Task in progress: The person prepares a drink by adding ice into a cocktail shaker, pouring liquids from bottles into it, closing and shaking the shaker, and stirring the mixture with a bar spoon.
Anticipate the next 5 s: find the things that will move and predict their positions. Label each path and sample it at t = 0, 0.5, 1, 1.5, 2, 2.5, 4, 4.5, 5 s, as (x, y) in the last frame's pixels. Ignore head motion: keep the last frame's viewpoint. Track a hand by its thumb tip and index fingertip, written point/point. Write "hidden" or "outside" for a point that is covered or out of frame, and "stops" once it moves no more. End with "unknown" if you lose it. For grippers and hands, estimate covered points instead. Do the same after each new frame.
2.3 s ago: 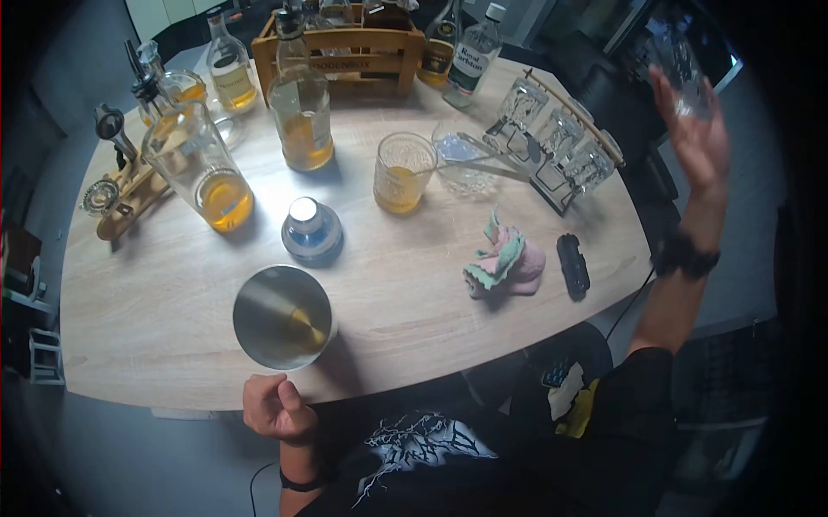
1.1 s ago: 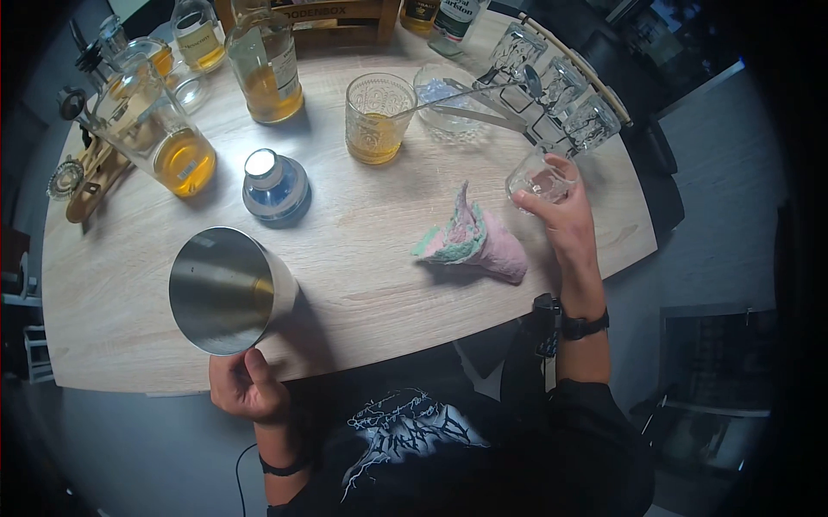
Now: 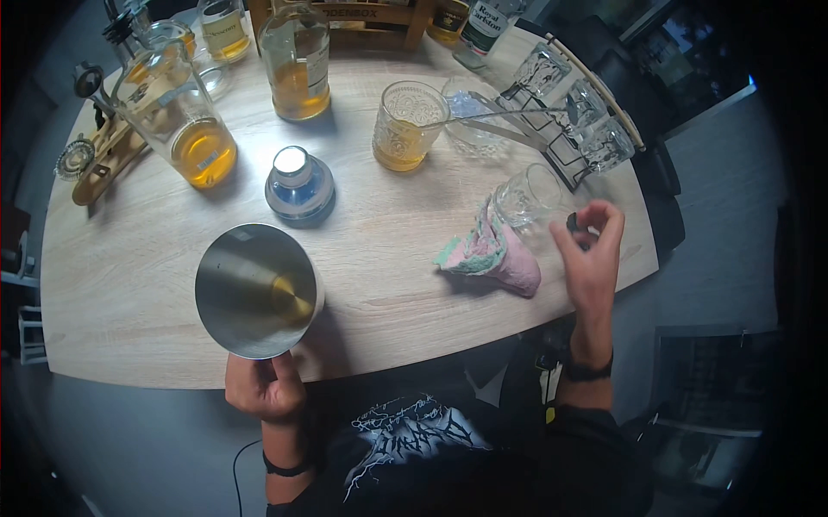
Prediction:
pink and green cloth: (492, 253) (600, 250) (612, 255) (625, 254) (643, 253) stops
metal ice tongs: (492, 128) (492, 128) (492, 128) (492, 128) (492, 128) (517, 119) (498, 104) (498, 105) (504, 102)
left hand: (267, 341)/(271, 339) (269, 335)/(272, 336) outside unknown
right hand: (553, 226)/(589, 195) (610, 284)/(620, 255) (622, 237)/(639, 222) (558, 98)/(546, 79) (545, 108)/(545, 87) (525, 142)/(523, 103) (507, 114)/(508, 98) (511, 115)/(509, 99) (520, 112)/(515, 94)

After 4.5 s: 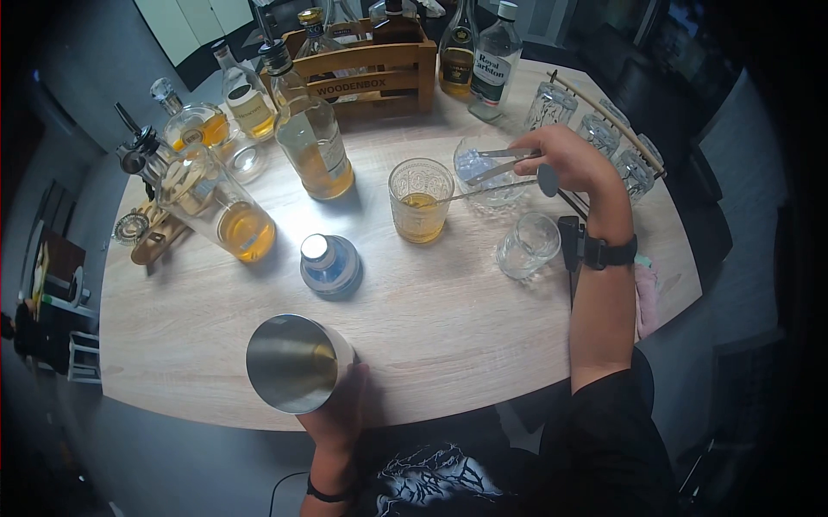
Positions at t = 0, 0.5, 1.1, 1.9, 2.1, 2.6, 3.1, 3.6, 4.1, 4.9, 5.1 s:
metal ice tongs: (507, 162) (511, 159) (551, 160) (614, 308) (571, 352) hidden hidden hidden (527, 338) (526, 158) (515, 161)
steel cocktail shaker tin: (298, 363) (297, 364) (391, 354) (454, 327) (448, 337) (438, 365) (429, 366) (424, 358) (392, 342) (374, 349) (370, 350)
clump of ice cubes: hidden hidden hidden (562, 300) (502, 348) hidden hidden hidden hidden (354, 358) (353, 357)
left hand: (363, 372)/(318, 350) (362, 373)/(316, 351) (382, 370)/(324, 338) (422, 360)/(391, 321) (420, 366)/(386, 329) (417, 377)/(388, 355) (415, 383)/(380, 358) (412, 381)/(373, 353) (397, 367)/(329, 338) (381, 366)/(322, 339) (376, 364)/(315, 340)
right hand: (519, 172)/(517, 153) (526, 169)/(521, 148) (564, 172)/(560, 152) (647, 344)/(647, 288) (596, 381)/(591, 329) (489, 384)/(502, 369) (472, 383)/(484, 376) (464, 380)/(473, 365) (569, 379)/(552, 307) (546, 160)/(539, 141) (530, 164)/(528, 143)

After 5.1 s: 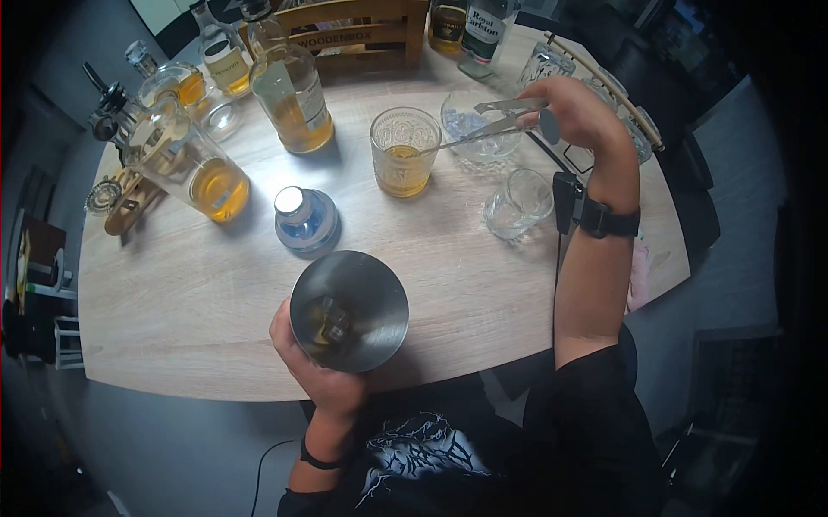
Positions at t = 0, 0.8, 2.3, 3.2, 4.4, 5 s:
metal ice tongs: (507, 118) (503, 122) (583, 288) (477, 318) (494, 326) (579, 132)
steel cocktail shaker tin: (349, 311) hidden (439, 293) (416, 338) (395, 324) (317, 323)
clump of ice cubes: hidden hidden (515, 299) (402, 334) hidden hidden
right hand: (523, 121)/(522, 101) (517, 127)/(518, 113) (639, 308)/(623, 235) (503, 317)/(469, 278) (563, 343)/(540, 279) (624, 155)/(615, 118)

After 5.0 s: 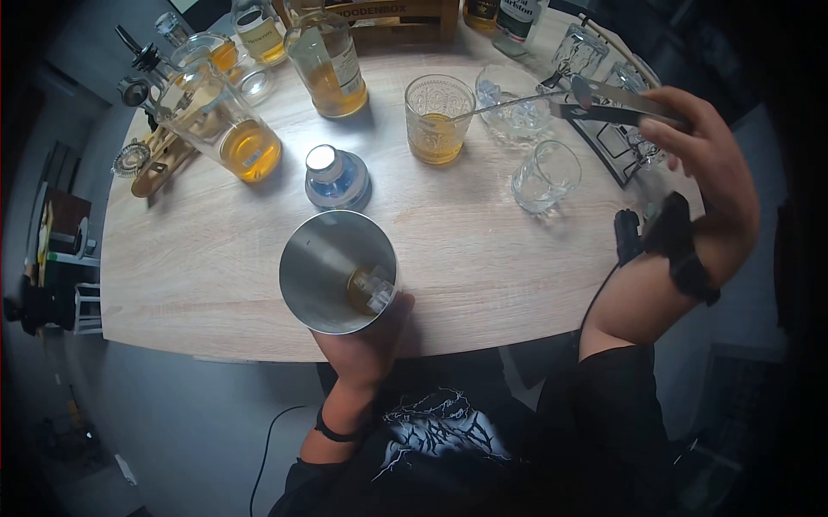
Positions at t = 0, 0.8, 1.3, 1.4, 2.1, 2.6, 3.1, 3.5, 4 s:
metal ice tongs: (611, 106) (526, 101) (526, 104) (526, 104) (538, 116) stops
left hand: (408, 298)/(368, 273) (413, 305)/(365, 271) (409, 299)/(369, 276) (410, 300)/(370, 275) (406, 301)/(343, 265) (282, 349)/(191, 298) (138, 140)/(127, 141) (217, 94)/(164, 94) (231, 101)/(164, 92)
right hand: (655, 133)/(646, 98) (561, 121)/(553, 95) (554, 123)/(552, 94) (554, 122)/(551, 95) (584, 73)/(588, 57) unknown

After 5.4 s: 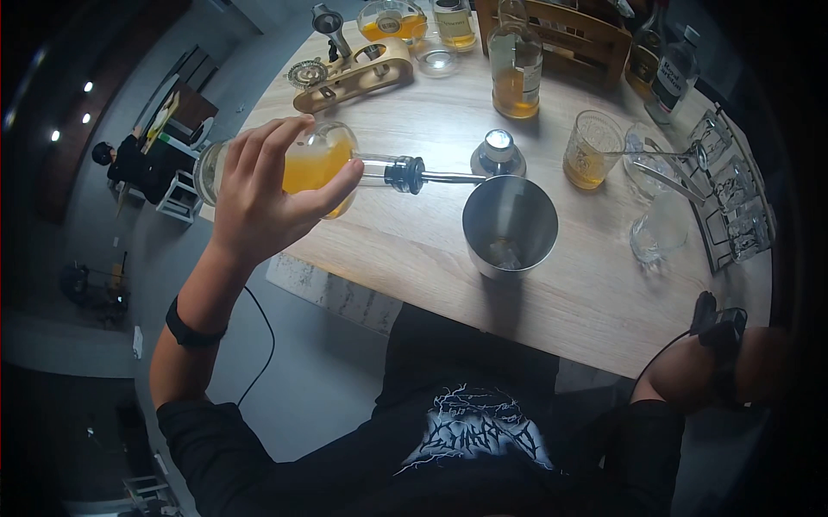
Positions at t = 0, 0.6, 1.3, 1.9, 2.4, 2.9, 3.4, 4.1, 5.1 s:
clear spouted bottle of amber liquid: (300, 171) (313, 169) (309, 160) (335, 149) (355, 63) (381, 62) (398, 65) (399, 56) (399, 56)
labelled spouted liquor bottle: (516, 67) (516, 67) (516, 67) (516, 67) (516, 67) (516, 67) (516, 67) (516, 67) (499, 55)
left hand: (328, 177)/(362, 164) (349, 176)/(376, 163) (353, 178)/(369, 149) (356, 184)/(371, 126) (390, 48)/outside (406, 40)/(345, 12) (420, 46)/(359, 17) (438, 28)/outside (528, 62)/(494, 11)

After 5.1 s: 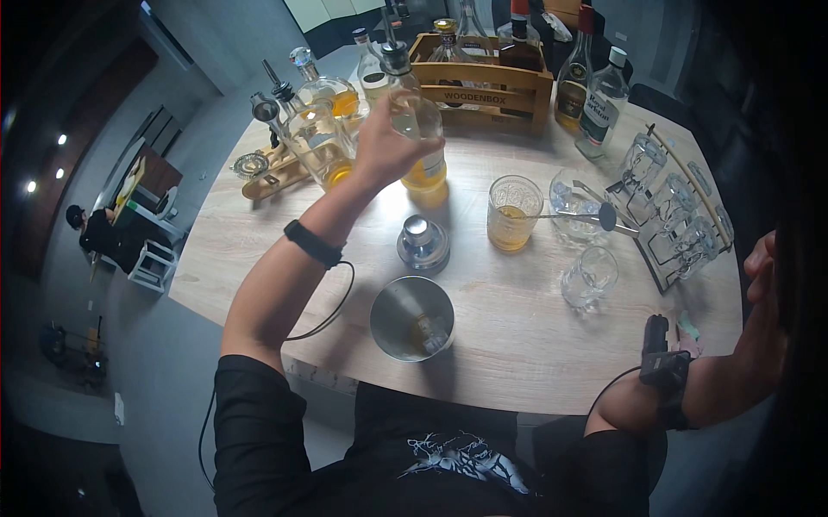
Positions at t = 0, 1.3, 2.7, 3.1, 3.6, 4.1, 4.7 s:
labelled spouted liquor bottle: (415, 134) (244, 291) (357, 153) (393, 145) (406, 149) stops
left hand: (440, 141)/(405, 93) (257, 303)/(286, 271) (385, 152)/(336, 80) (418, 141)/(379, 84) (428, 146)/(388, 93) (426, 141)/(371, 103) (427, 245)/(421, 215)

